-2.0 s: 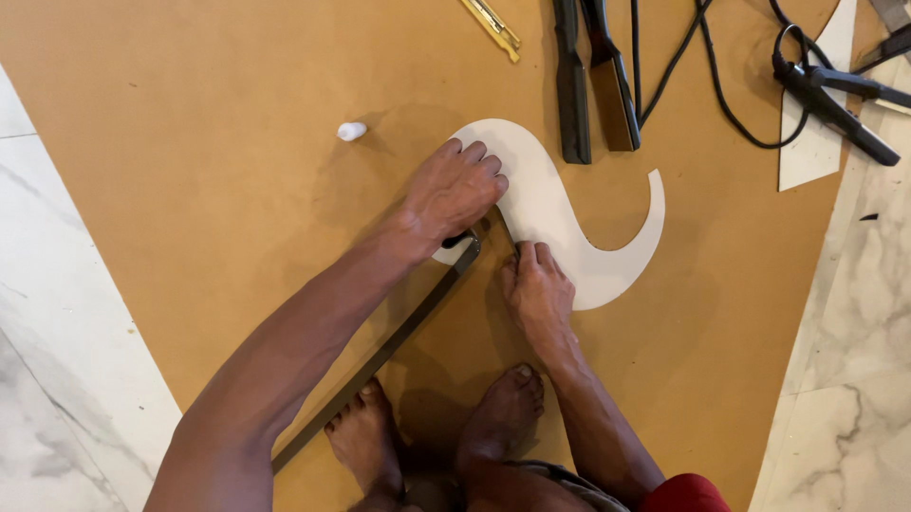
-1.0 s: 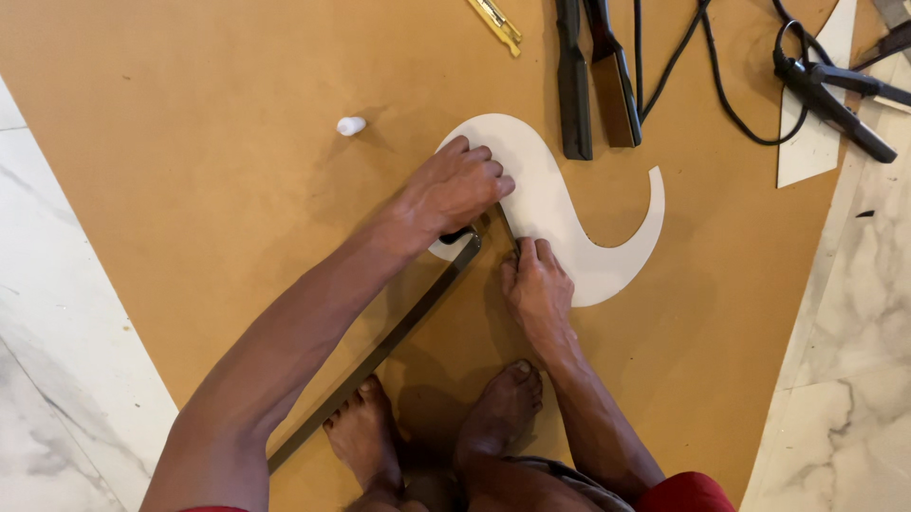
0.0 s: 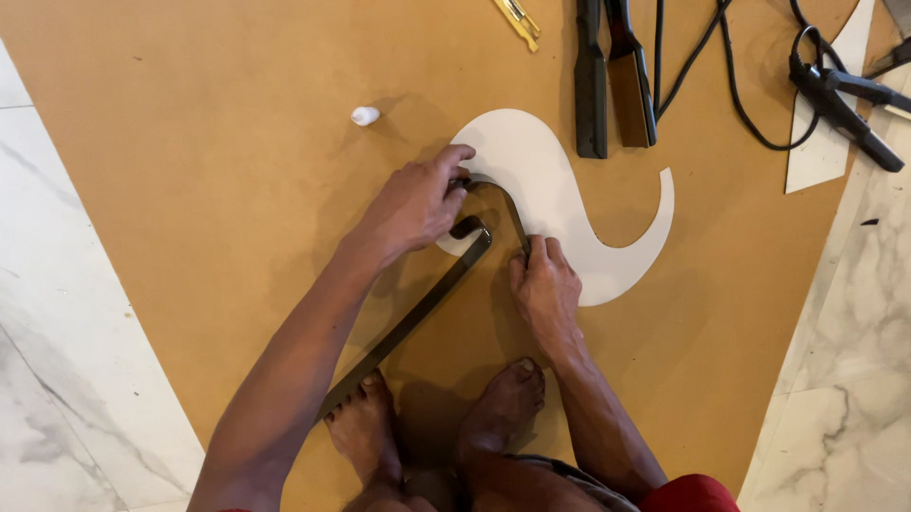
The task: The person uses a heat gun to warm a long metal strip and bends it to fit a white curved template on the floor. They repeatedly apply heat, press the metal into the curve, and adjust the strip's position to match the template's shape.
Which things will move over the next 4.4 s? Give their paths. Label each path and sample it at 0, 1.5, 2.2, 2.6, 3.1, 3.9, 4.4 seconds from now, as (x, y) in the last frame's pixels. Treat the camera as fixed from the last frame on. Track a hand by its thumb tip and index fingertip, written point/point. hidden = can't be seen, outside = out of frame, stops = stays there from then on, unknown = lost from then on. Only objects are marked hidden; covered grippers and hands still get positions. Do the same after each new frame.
small white glue bottle: (366, 115) (366, 115) (366, 115) (367, 116) (464, 126) (502, 95) (513, 100)
left hand: (456, 199)/(470, 159) (458, 191)/(465, 152) (396, 167)/(366, 170) (387, 120)/(372, 96) (446, 102)/(453, 104) (510, 114)/(501, 120) (519, 123)/(503, 131)

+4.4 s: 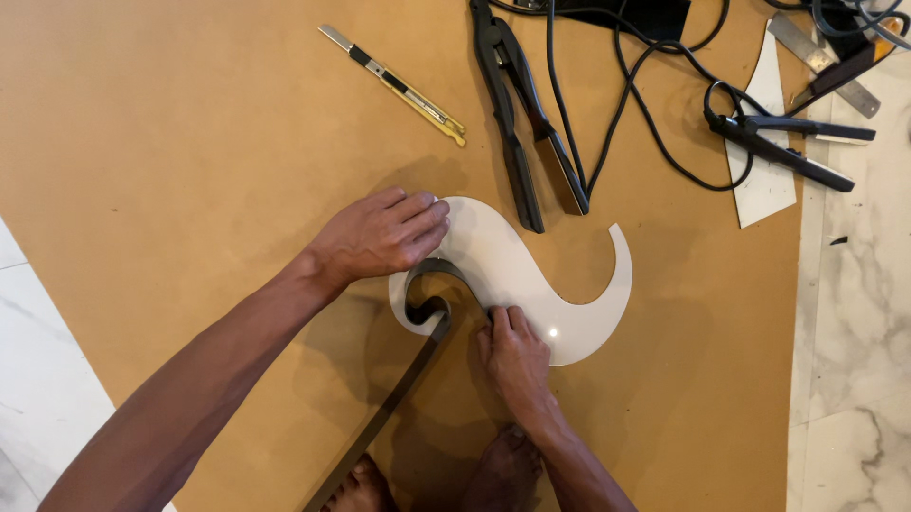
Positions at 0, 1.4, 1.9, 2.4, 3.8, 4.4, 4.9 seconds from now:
small white glue bottle: (436, 203) hidden (320, 224) (321, 233) stops
long dark bent strip: (440, 329) (442, 328) (442, 327) (444, 323) (447, 319) (462, 276) (462, 276)
left hand: (443, 223)/(433, 230) (450, 220)/(442, 225) (340, 223)/(329, 214) (340, 232)/(324, 224) (397, 329)/(394, 328) (493, 314)/(428, 259) (496, 316)/(426, 258)

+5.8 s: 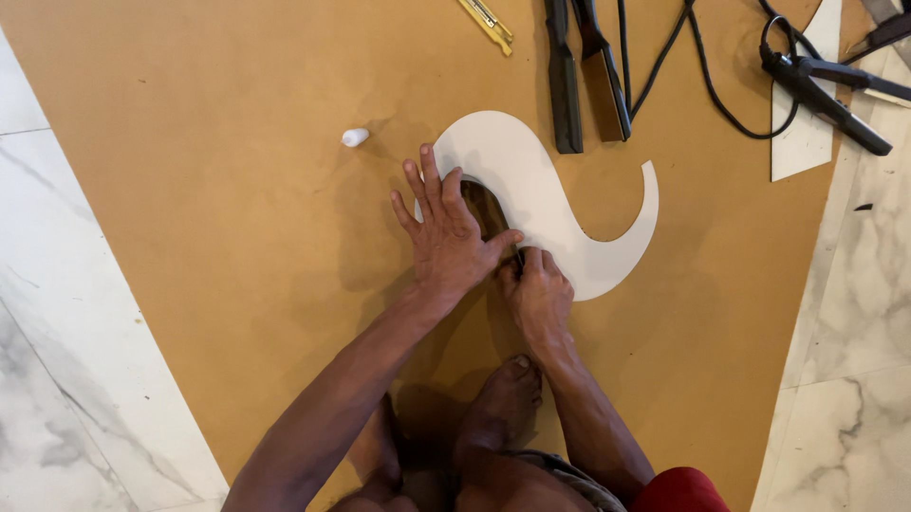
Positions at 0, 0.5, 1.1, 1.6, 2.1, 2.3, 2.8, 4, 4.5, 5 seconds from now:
small white glue bottle: (356, 137) (356, 137) (356, 137) (356, 137) (356, 137) (356, 137) (356, 137) (356, 141) (523, 198) (515, 219)
long dark bent strip: (487, 196) (488, 196) (489, 196) (462, 246) (436, 223) stops
white S-shaped template: (537, 203) (537, 203) (537, 203) (531, 203) (511, 182) (504, 175) stops
left hand: (521, 238)/(459, 170) (523, 238)/(459, 172) (521, 238)/(459, 172) (522, 288)/(491, 253) (518, 262)/(474, 234) (499, 238)/(459, 223) (488, 232)/(454, 233) (485, 235)/(458, 233) (490, 228)/(455, 232) (493, 227)/(457, 231)
right hand: (509, 268)/(524, 264) (512, 268)/(523, 264) (510, 269)/(525, 264) (520, 269)/(524, 264) (483, 249)/(501, 245) (478, 248)/(494, 242) (508, 263)/(506, 256) (354, 167)/(335, 98) (495, 201)/(499, 189) (491, 235)/(500, 226)

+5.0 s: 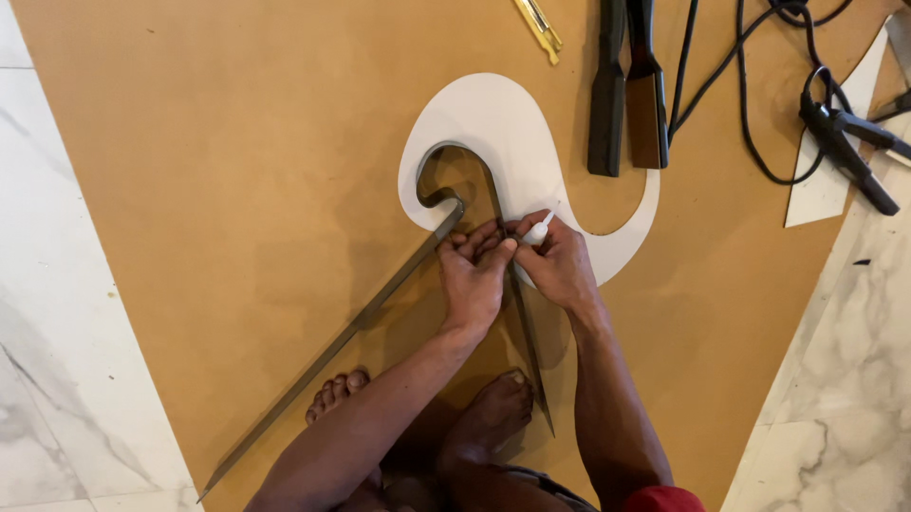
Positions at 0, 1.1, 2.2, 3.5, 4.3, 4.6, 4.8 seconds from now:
small white glue bottle: (537, 232) (575, 237) (559, 232) (378, 175) stops
long dark bent strip: (450, 222) (447, 224) (449, 223) (436, 239) (450, 222) stops
left hand: (515, 238)/(474, 236) (512, 239)/(471, 235) (510, 240)/(470, 237) (499, 249)/(492, 246) (513, 238)/(474, 239) stops
right hand: (512, 246)/(522, 238) (574, 246)/(572, 235) (558, 234)/(559, 221) (391, 180)/(375, 164) (519, 190)/(515, 175) (511, 222)/(513, 208) (510, 221)/(512, 209)

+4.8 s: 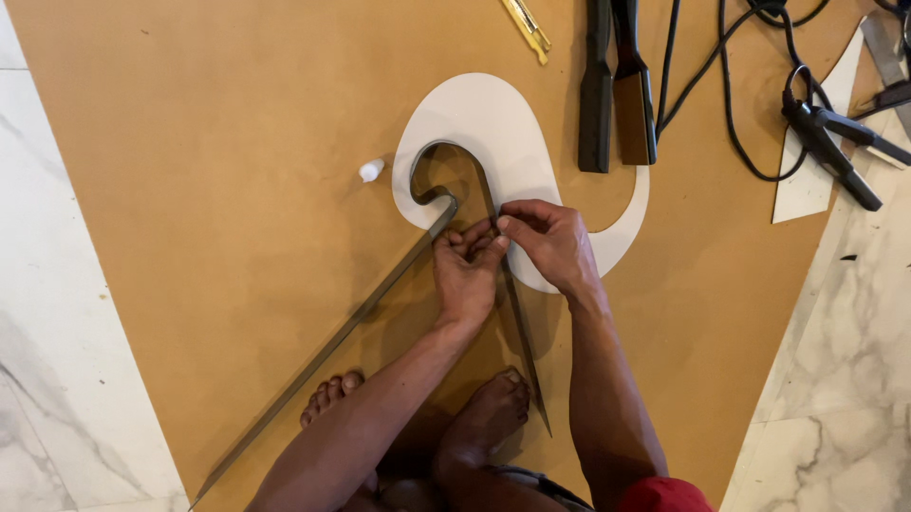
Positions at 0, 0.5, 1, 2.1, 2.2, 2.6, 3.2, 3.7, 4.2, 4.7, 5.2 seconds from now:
right hand: (501, 216)/(504, 204) (496, 218)/(501, 204) (499, 220)/(504, 203) (522, 219)/(521, 207) (523, 219)/(521, 206) (521, 232)/(518, 223) (508, 294)/(517, 283) (506, 288)/(514, 281) (510, 288)/(515, 284) stops

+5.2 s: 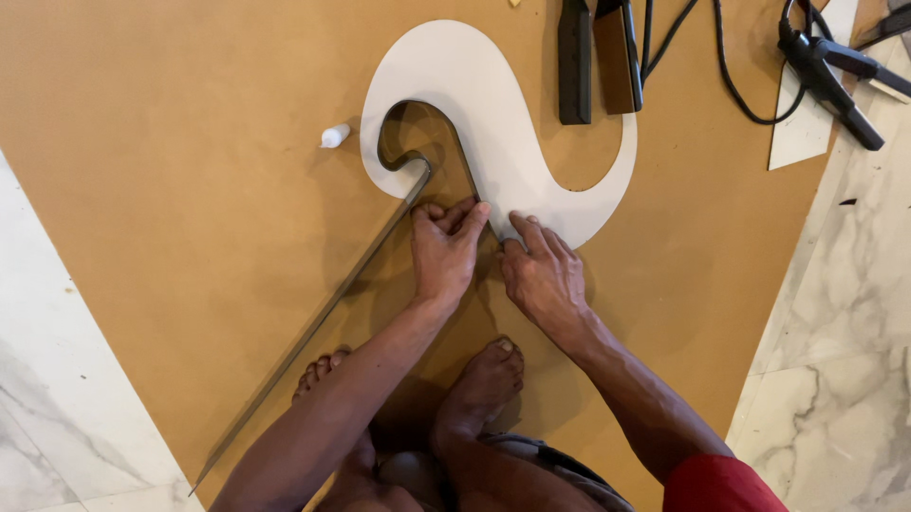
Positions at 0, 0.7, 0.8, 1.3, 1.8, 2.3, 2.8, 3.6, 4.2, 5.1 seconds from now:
long dark bent strip: (420, 182) (411, 184) (409, 185) (409, 179) (406, 177) (415, 178) (401, 182) (364, 222) stops
left hand: (488, 204)/(454, 211) (503, 218)/(459, 220) (502, 216)/(459, 218) (502, 218)/(459, 220) (502, 217)/(458, 220) (503, 218)/(459, 219) (500, 216)/(457, 218) (416, 317)/(407, 304) (418, 314)/(405, 308) (416, 297)/(412, 281)
right hand: (502, 254)/(507, 247) (501, 261)/(507, 252) (502, 275)/(512, 257) (525, 290)/(530, 276) (529, 283)/(530, 270) (531, 279)/(535, 271) (511, 302)/(525, 284) (490, 162)/(480, 125) (353, 172)/(335, 113) (514, 81)/(549, 31)

